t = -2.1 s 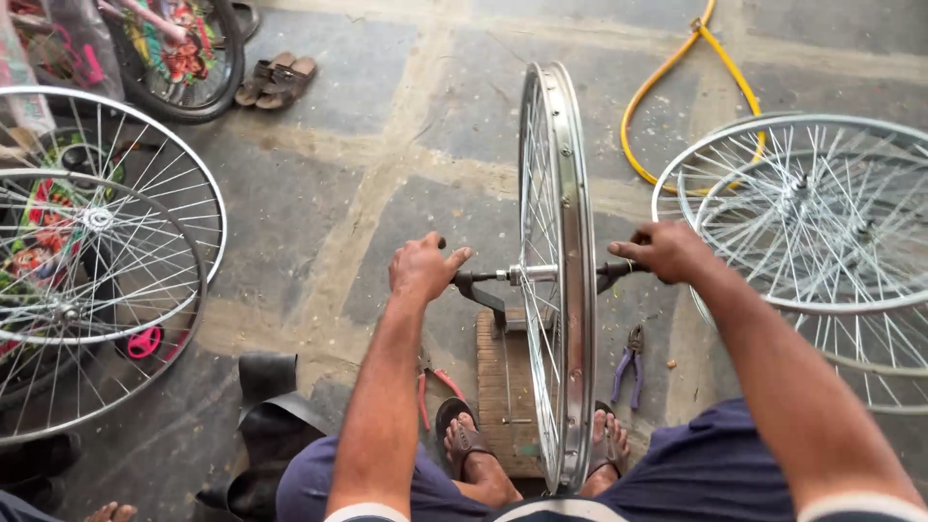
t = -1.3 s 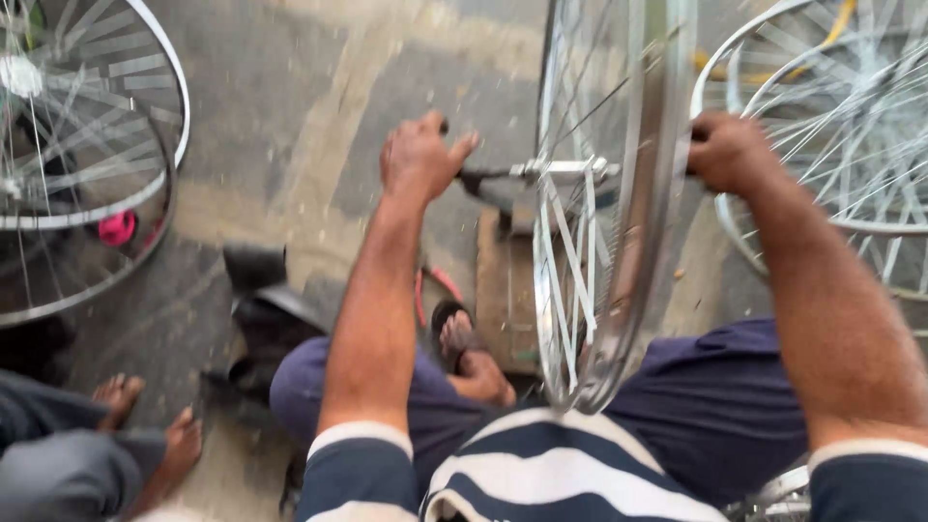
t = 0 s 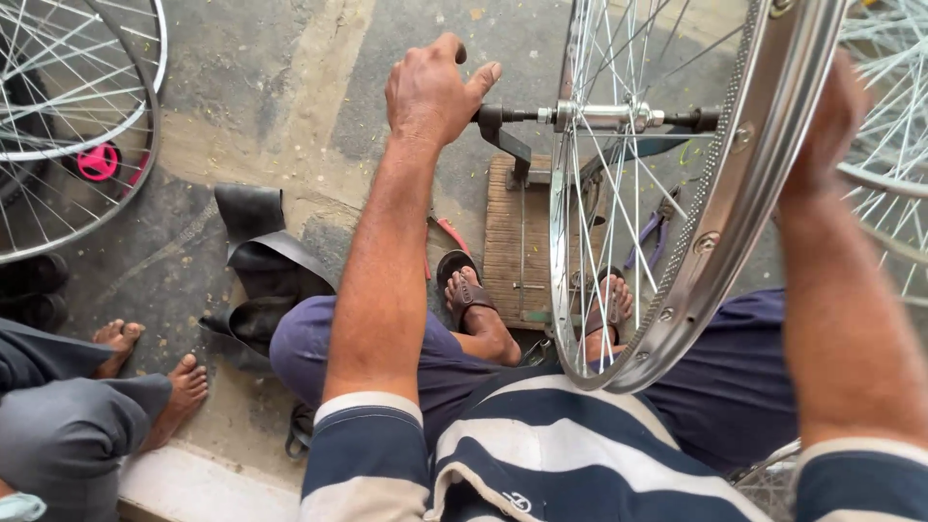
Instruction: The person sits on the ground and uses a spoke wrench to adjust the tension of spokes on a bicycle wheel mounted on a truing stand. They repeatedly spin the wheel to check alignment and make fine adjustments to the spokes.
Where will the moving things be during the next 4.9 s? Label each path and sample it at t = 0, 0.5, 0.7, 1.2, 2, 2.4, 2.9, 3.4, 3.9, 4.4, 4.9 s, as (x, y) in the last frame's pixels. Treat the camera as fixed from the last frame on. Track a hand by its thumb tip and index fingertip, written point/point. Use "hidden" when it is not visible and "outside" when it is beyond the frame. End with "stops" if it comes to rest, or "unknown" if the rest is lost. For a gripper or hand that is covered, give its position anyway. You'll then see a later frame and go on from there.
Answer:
silver spoked bicycle wheel: (667, 138) (667, 138) (667, 138) (667, 138) (667, 138) (667, 138) (667, 138) (667, 138) (667, 138) (640, 149) (644, 153)
black truing stand screw knob: hidden hidden hidden (781, 117) (757, 117) (766, 112) (746, 113) (750, 100) (757, 110) (765, 122) (765, 122)
left hand: (498, 71)/(462, 59) (499, 76)/(461, 64) (501, 73)/(464, 60) (502, 74)/(465, 58) (494, 76)/(457, 63) (499, 76)/(460, 63) (499, 83)/(462, 68) (499, 82)/(461, 71) (532, 99)/(503, 76) (537, 114)/(514, 87) (535, 112)/(512, 85)
right hand: (738, 80)/(768, 63) (777, 84)/(773, 81) (754, 88)/(772, 103) (743, 76)/(770, 69) (714, 84)/(743, 81) (719, 86)/(748, 81) (705, 94)/(729, 101) (712, 89)/(737, 97) (703, 93)/(710, 107) (659, 105)/(653, 97) (640, 136)/(651, 109)

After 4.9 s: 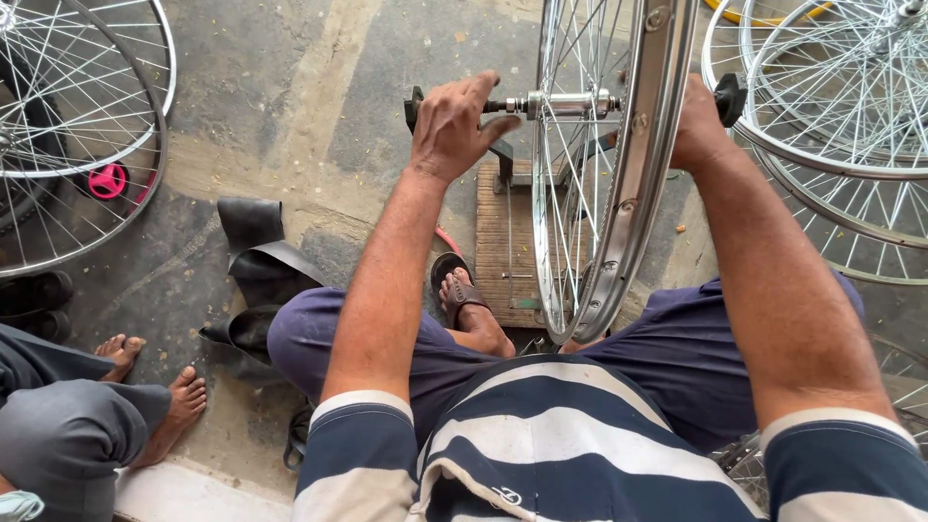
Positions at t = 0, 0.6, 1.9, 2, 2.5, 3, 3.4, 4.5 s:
silver spoked bicycle wheel: (606, 116) (607, 123) (584, 108) (584, 106) (599, 110) (631, 158) (612, 156) (617, 190)
left hand: (514, 106)/(492, 83) (518, 117)/(493, 96) (519, 116)/(519, 101) (516, 115)/(516, 101) (572, 82)/(569, 15) (502, 288)/(506, 282) (549, 326)/(533, 286) (537, 315)/(540, 303)
right hand: (617, 129)/(626, 103) (634, 116)/(629, 113) (618, 107)/(606, 96) (618, 112)/(608, 99) (603, 115)/(601, 94) (631, 135)/(627, 119) (658, 146)/(657, 124) (633, 151)/(644, 119)

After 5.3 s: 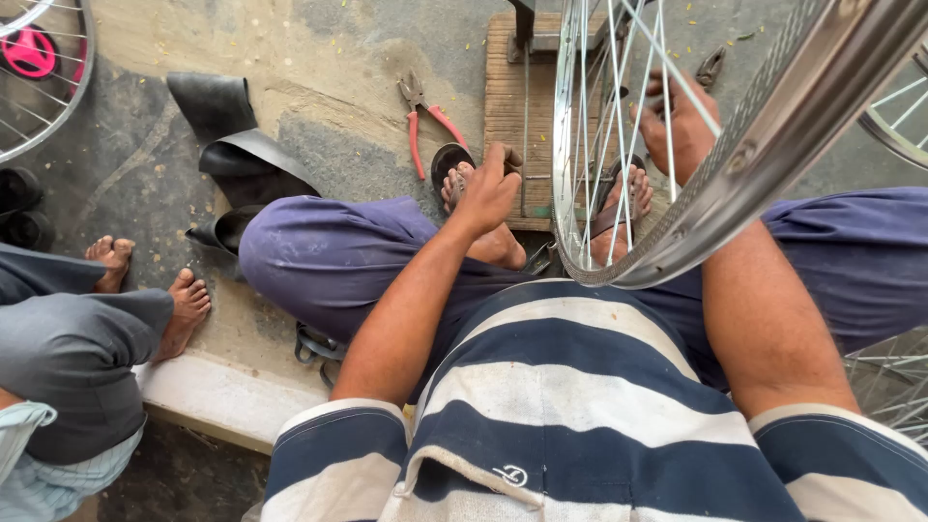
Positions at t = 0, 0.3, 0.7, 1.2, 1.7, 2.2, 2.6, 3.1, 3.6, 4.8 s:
red-handled pliers: (423, 123) (423, 123) (423, 123) (423, 123) (436, 112) (441, 79) (403, 98) (429, 72) (515, 97) (522, 65)
purple-handled pliers: (696, 90) (696, 90) (677, 114) (696, 118) (686, 114) (796, 29) (926, 48) (773, 109) (743, 125) (707, 154)
left hand: (515, 170)/(514, 158) (518, 161)/(515, 152) (501, 173)/(498, 162) (476, 121)/(438, 111) (438, 136)/(399, 121) (447, 66)/(433, 61) (419, 80)/(412, 69) (480, 90)/(465, 86) (556, 111)/(539, 87) (570, 86)/(504, 35)
right hand: (640, 113)/(652, 85) (636, 132)/(656, 112) (653, 119)/(674, 112) (662, 112)/(700, 108) (657, 121)/(695, 120) (805, 14)/(792, 30) outside (756, 113)/(765, 112) (728, 126)/(726, 119) (694, 149)/(694, 142)

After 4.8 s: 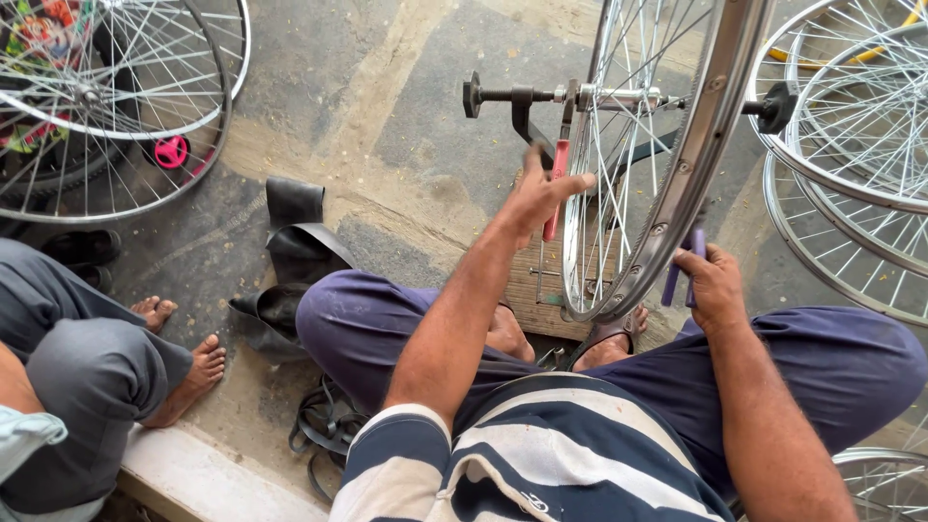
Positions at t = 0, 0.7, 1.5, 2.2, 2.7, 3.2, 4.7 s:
silver spoked bicycle wheel: (652, 113) (652, 113) (652, 113) (652, 113) (652, 113) (652, 113) (622, 82)
red-handled pliers: (560, 160) (554, 165) (556, 167) (556, 162) (552, 165) (549, 168) (716, 222)
purple-handled pliers: (689, 261) (630, 216) hidden hidden hidden (641, 247) (758, 189)
left hand: (589, 182)/(542, 154) (575, 197)/(566, 177) (579, 198)/(568, 180) (577, 196)/(566, 175) (574, 195)/(563, 174) (572, 199)/(561, 179) (594, 317)/(588, 257)
right hand: (679, 252)/(678, 248) (610, 219)/(615, 200) (631, 188)/(634, 164) (620, 203)/(617, 189) (615, 214)/(622, 208) (624, 199)/(613, 202) (730, 181)/(751, 179)

